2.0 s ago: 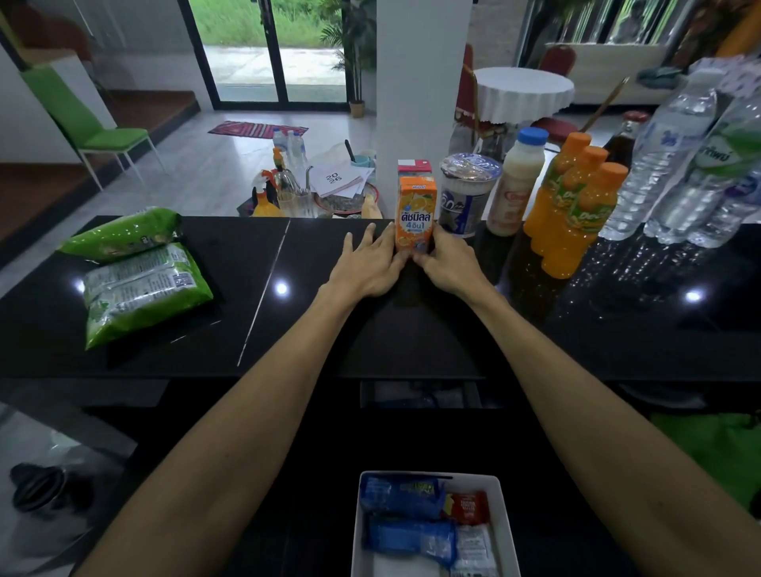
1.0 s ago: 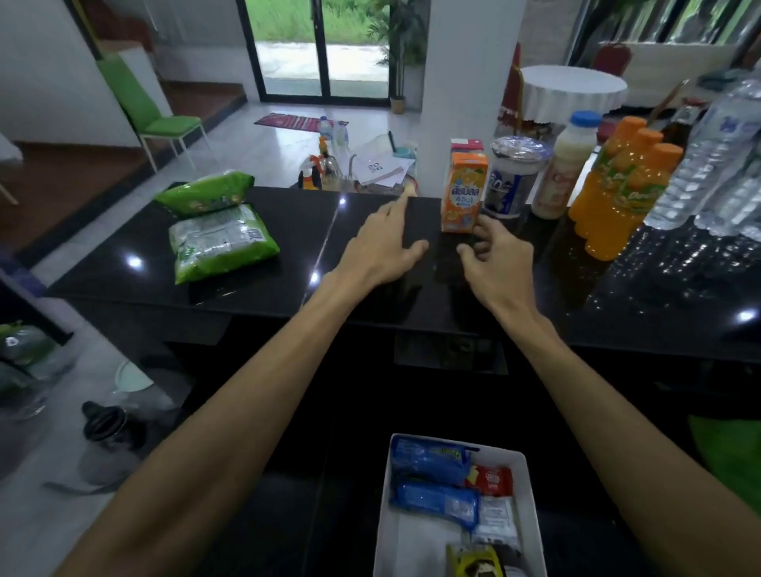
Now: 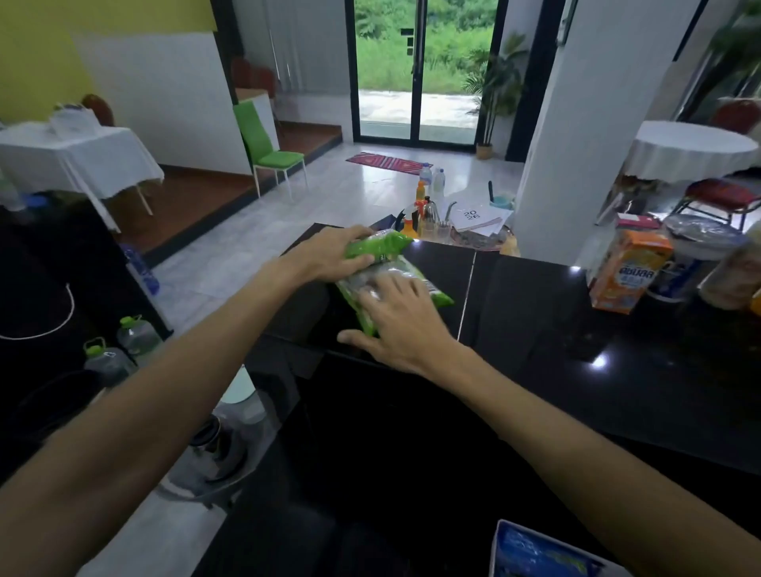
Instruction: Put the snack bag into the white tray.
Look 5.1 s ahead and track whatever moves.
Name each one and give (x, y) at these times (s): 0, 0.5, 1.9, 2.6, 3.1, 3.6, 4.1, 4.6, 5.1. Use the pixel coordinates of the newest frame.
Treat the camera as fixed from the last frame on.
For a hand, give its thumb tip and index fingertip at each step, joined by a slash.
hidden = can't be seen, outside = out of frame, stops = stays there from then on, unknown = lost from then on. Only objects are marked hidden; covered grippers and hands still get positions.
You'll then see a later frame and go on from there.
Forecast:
green snack bag: (375, 246) (379, 278) outside outside outside outside outside outside outside
green snack bag: (392, 289) (465, 303) outside outside outside outside outside stops
left hand: (372, 258)/(371, 234) (374, 256)/(382, 245) outside outside outside outside outside outside outside
right hand: (343, 333)/(363, 293) (427, 327)/(459, 280) outside outside outside outside outside outside outside

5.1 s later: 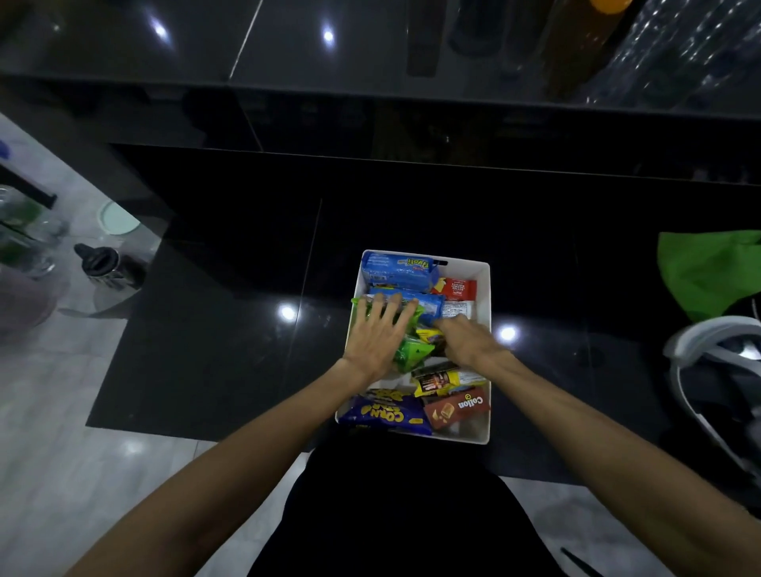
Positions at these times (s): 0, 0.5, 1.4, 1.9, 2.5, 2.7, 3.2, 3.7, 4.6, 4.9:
green snack bag: (407, 352) (401, 343) (408, 342) (408, 342) (408, 346) (408, 345) (407, 342) (401, 348) (386, 325) (389, 326)
green snack bag: (394, 314) (389, 309) (389, 308) (388, 309) (388, 310) (388, 310) (388, 309) (385, 311) (384, 302) (384, 302)
yellow and brown snack bag: (432, 334) (437, 322) (449, 327) (449, 327) (449, 315) (439, 319) (447, 312) stops
yellow and brown snack bag: (445, 381) (445, 381) (440, 371) (460, 350) (444, 349) (448, 350) (460, 339) (464, 326) stops
purple corn snack bag: (386, 413) (386, 413) (386, 413) (386, 413) (386, 413) (386, 413) (386, 413) (386, 413) (396, 365) (398, 370)
brown Collon snack box: (455, 407) (455, 407) (455, 407) (455, 407) (455, 407) (455, 407) (449, 372) (449, 357) (448, 354) (455, 358)
left hand: (389, 365)/(403, 302) (397, 361)/(399, 290) (398, 366)/(403, 296) (406, 364)/(405, 296) (404, 369)/(405, 297) (402, 367)/(404, 296) (397, 365)/(403, 295) (403, 364)/(408, 310) (376, 364)/(395, 344) (392, 386)/(396, 340)
right hand: (448, 344)/(434, 326) (456, 326)/(443, 305) (438, 377)/(438, 354) (467, 346)/(470, 332) (446, 342)/(451, 323) (448, 348)/(458, 315) (467, 388)/(457, 355) (462, 368)/(466, 335) (460, 369)/(463, 336) (455, 375)/(464, 337)

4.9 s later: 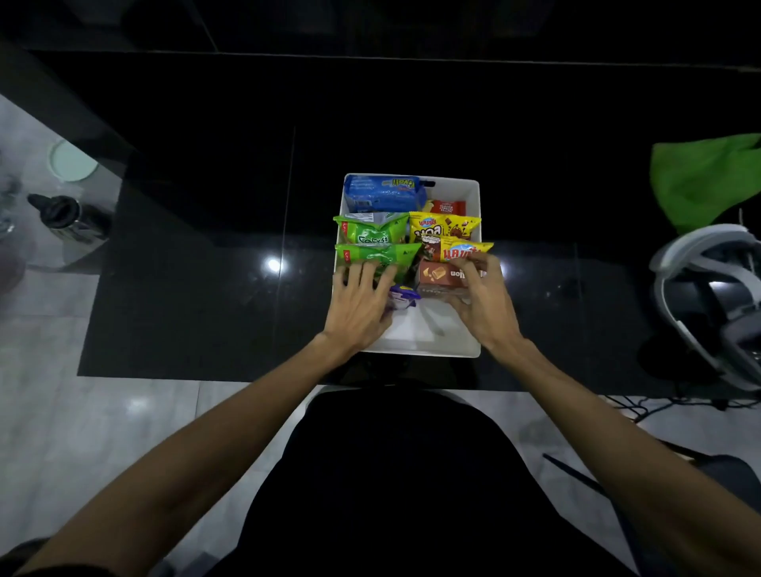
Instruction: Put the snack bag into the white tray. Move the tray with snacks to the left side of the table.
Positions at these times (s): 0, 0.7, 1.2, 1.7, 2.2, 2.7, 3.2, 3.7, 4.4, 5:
green snack bag: (378, 255) (379, 254) (380, 249) (301, 237) (13, 262) outside outside outside outside outside
green snack bag: (372, 230) (373, 230) (374, 225) (293, 218) outside outside outside outside outside outside
white plastic tray: (409, 264) (409, 267) (409, 263) (348, 262) (153, 288) outside outside outside outside outside
yellow and brown snack bag: (442, 228) (442, 233) (441, 226) (361, 205) (86, 187) outside outside outside outside outside
yellow and brown snack bag: (458, 250) (457, 256) (459, 249) (389, 220) (147, 187) outside outside outside outside outside
purple corn snack bag: (390, 296) (377, 286) (376, 280) (307, 276) (67, 316) outside outside outside outside outside
brown Collon snack box: (448, 277) (450, 280) (451, 275) (391, 255) (191, 235) outside outside outside outside outside
left hand: (385, 314)/(387, 269) (369, 306)/(345, 270) (375, 297)/(344, 257) (307, 299)/(289, 270) (100, 348)/(63, 322) outside outside outside outside outside
right hand: (448, 300)/(456, 260) (438, 300)/(469, 265) (443, 291)/(464, 269) (393, 275)/(396, 255) (213, 246)/(197, 222) outside outside outside outside outside

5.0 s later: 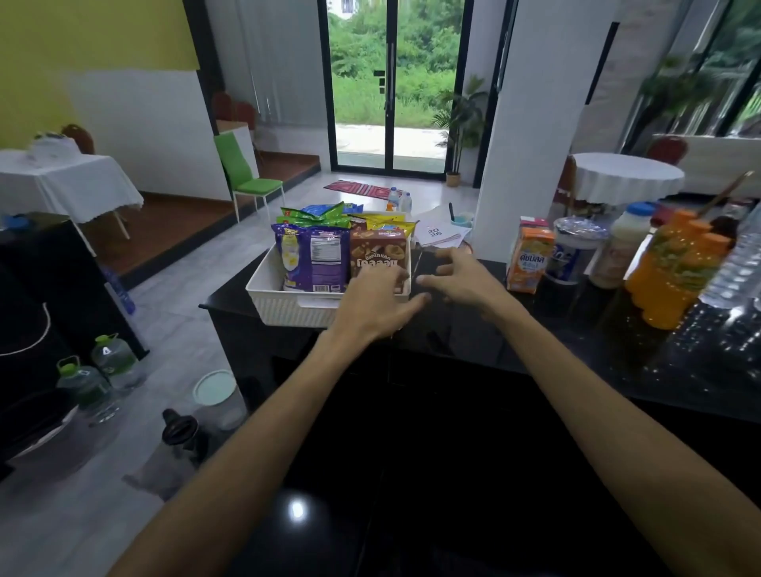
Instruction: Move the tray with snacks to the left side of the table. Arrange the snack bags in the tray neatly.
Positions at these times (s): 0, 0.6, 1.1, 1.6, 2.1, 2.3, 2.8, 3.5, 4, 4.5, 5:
green snack bag: (314, 221) (301, 220) (317, 222) (332, 221) (267, 203) stops
green snack bag: (314, 213) (305, 212) (321, 213) (331, 212) (314, 209) stops
white plastic tray: (337, 278) (317, 277) (331, 278) (343, 285) stops
yellow and brown snack bag: (380, 219) (369, 222) (380, 222) (388, 223) (343, 216) stops
yellow and brown snack bag: (390, 227) (378, 229) (389, 230) (394, 231) (375, 226) (373, 227) (389, 216) (397, 197) (381, 191) (376, 222) (381, 232)
purple corn snack bag: (313, 258) (297, 256) (312, 255) (321, 250) (311, 258) (308, 256) (302, 256) stops
brown Collon snack box: (379, 257) (363, 258) (375, 261) (382, 262) (378, 267) stops
left hand: (429, 292)/(405, 277) (384, 303)/(381, 298) (394, 308)/(390, 305) (398, 294)/(379, 280) (355, 254)/(345, 220) (358, 257)/(345, 218) (356, 256)/(353, 230) (354, 257)/(352, 234) stops
right hand: (415, 278)/(432, 257) (393, 285)/(384, 278) (401, 288)/(396, 284) (411, 270)/(401, 260) (379, 215)/(380, 209) (380, 225)/(384, 225) (386, 195)/(389, 192) (403, 172)/(403, 165) (384, 161)/(396, 168) (373, 209)/(388, 213) (367, 230)/(379, 230)

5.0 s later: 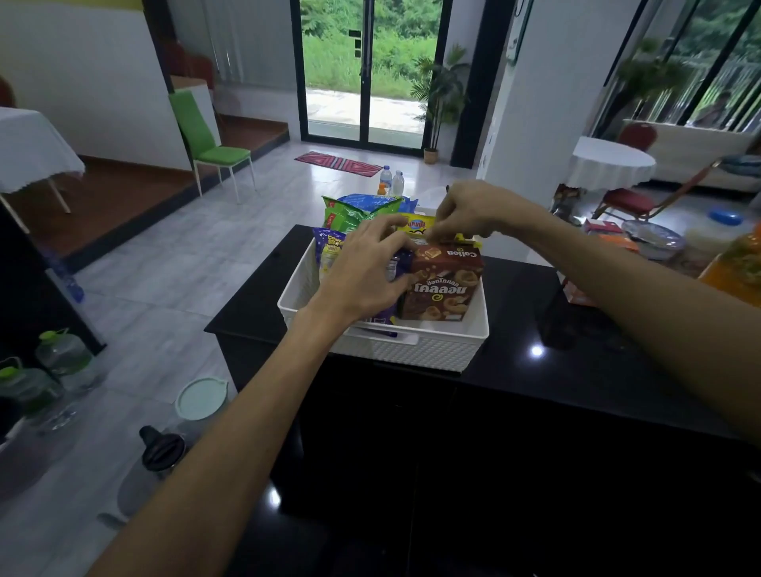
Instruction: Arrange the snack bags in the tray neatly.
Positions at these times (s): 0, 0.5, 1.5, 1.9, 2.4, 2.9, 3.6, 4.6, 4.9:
green snack bag: (351, 218) (351, 218) (351, 218) (351, 218) (351, 218) (351, 218) (351, 218) (350, 208) (355, 154)
yellow and brown snack bag: (420, 226) (431, 225) (443, 181) (427, 224) (424, 232) (430, 230) (437, 227) stops
purple corn snack bag: (356, 275) (359, 273) (357, 274) (357, 274) (356, 276) (368, 278) (368, 278) (367, 285) (369, 286)
left hand: (415, 276)/(411, 245) (413, 271)/(411, 237) (414, 270)/(410, 242) (413, 271)/(411, 243) (414, 270)/(411, 241) (390, 295)/(383, 208) (360, 280)/(363, 225) (366, 271)/(353, 240) (367, 272)/(355, 244)
right hand: (425, 235)/(439, 235) (429, 223)/(432, 218) (442, 151)/(458, 152) (425, 220)/(444, 218) (421, 234)/(438, 228) (412, 234)/(419, 231) (419, 293)/(412, 228) (351, 185)/(344, 167) (365, 102)/(357, 115)

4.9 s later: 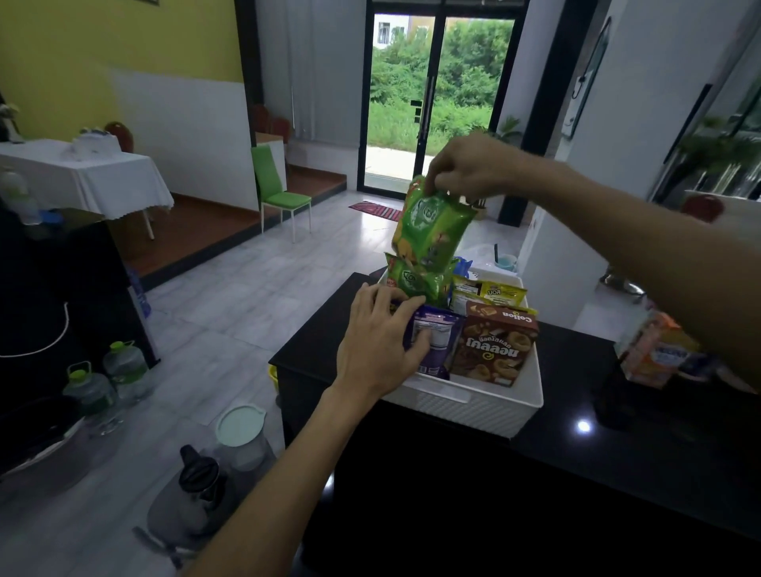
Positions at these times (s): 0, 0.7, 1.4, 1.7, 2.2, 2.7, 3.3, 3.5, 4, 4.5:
green snack bag: (432, 228) (420, 252) (432, 297) stops
green snack bag: (417, 280) (417, 280) (417, 280) (417, 280) (414, 272) (413, 263) (433, 239) (427, 218) (435, 253) (415, 273)
left hand: (426, 328)/(415, 300) (423, 330)/(415, 302) (422, 333)/(413, 297) (426, 336)/(412, 290) (430, 329)/(416, 282) (429, 330)/(415, 286) stops
right hand: (438, 180)/(430, 190) (430, 218)/(438, 220) (415, 289)/(420, 285) (415, 281)/(420, 280) (410, 272)/(414, 267) (416, 238)/(409, 230) (447, 202)/(451, 195) (436, 184)/(449, 184) (441, 230)/(453, 226) (419, 265)/(426, 264)

